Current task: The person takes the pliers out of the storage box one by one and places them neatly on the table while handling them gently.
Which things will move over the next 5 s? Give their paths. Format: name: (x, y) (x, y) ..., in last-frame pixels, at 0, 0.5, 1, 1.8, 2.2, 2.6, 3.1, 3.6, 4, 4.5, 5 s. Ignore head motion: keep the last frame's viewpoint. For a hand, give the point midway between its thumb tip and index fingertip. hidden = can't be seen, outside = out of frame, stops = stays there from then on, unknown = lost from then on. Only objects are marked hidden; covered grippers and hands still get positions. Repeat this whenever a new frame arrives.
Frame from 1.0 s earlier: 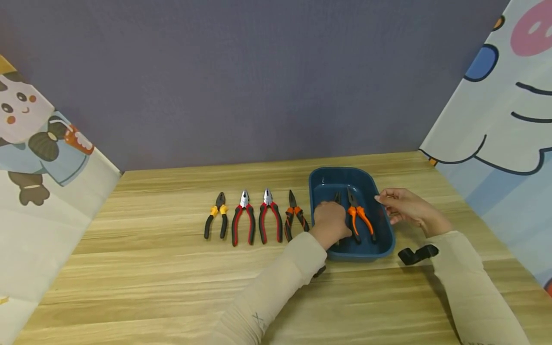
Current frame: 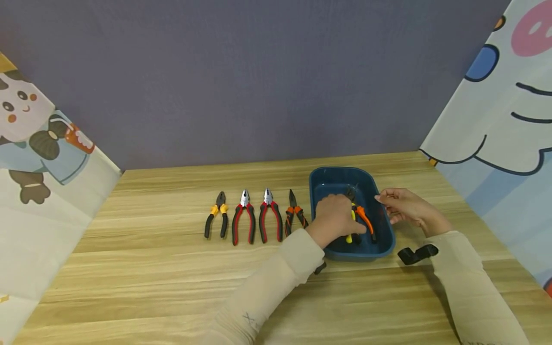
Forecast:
yellow and black needle-nose pliers: (351, 214) (348, 208) (320, 208) (273, 215) (254, 218) (230, 219) (210, 221) (196, 218) (191, 213) stops
left hand: (360, 228) (354, 224) (325, 226) (274, 231) (255, 235) (230, 230) (211, 234) (198, 232) (194, 228) stops

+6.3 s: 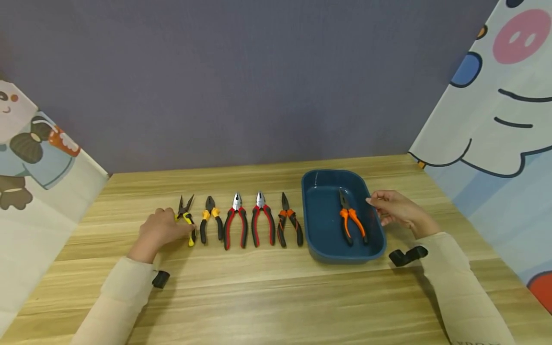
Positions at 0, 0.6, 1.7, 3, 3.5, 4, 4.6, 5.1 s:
left hand: (182, 224) (197, 212) (258, 207) (341, 216) (359, 236) (366, 236) stops

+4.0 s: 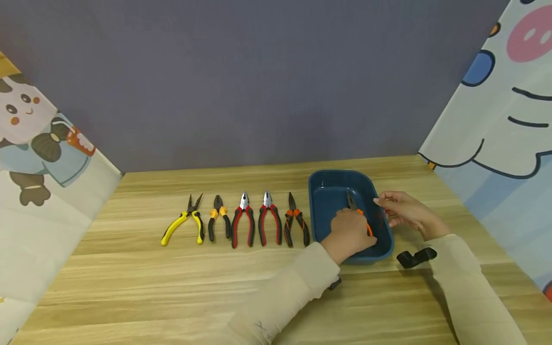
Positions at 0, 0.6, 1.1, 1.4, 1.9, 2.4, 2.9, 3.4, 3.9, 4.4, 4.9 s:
left hand: (373, 237) (374, 238) (372, 237) (371, 237) (365, 241) (361, 241) (355, 241) (350, 236) stops

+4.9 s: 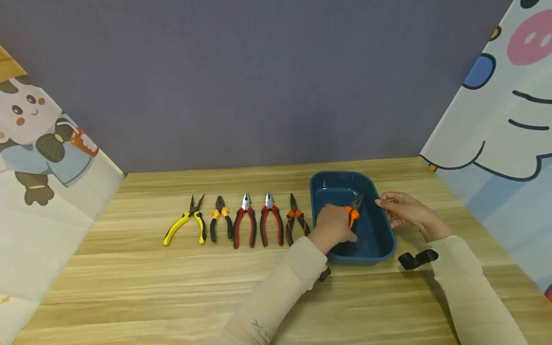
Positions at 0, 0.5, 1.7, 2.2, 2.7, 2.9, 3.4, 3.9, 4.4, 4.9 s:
orange-handled needle-nose pliers: (352, 214) (354, 209) (311, 205) (283, 212) (256, 214) (241, 214) (215, 213) (195, 212) (175, 211) (160, 213)
left hand: (353, 235) (354, 235) (305, 221) (275, 226) (248, 228) (234, 227) (207, 230) (188, 229) (170, 229) (156, 231)

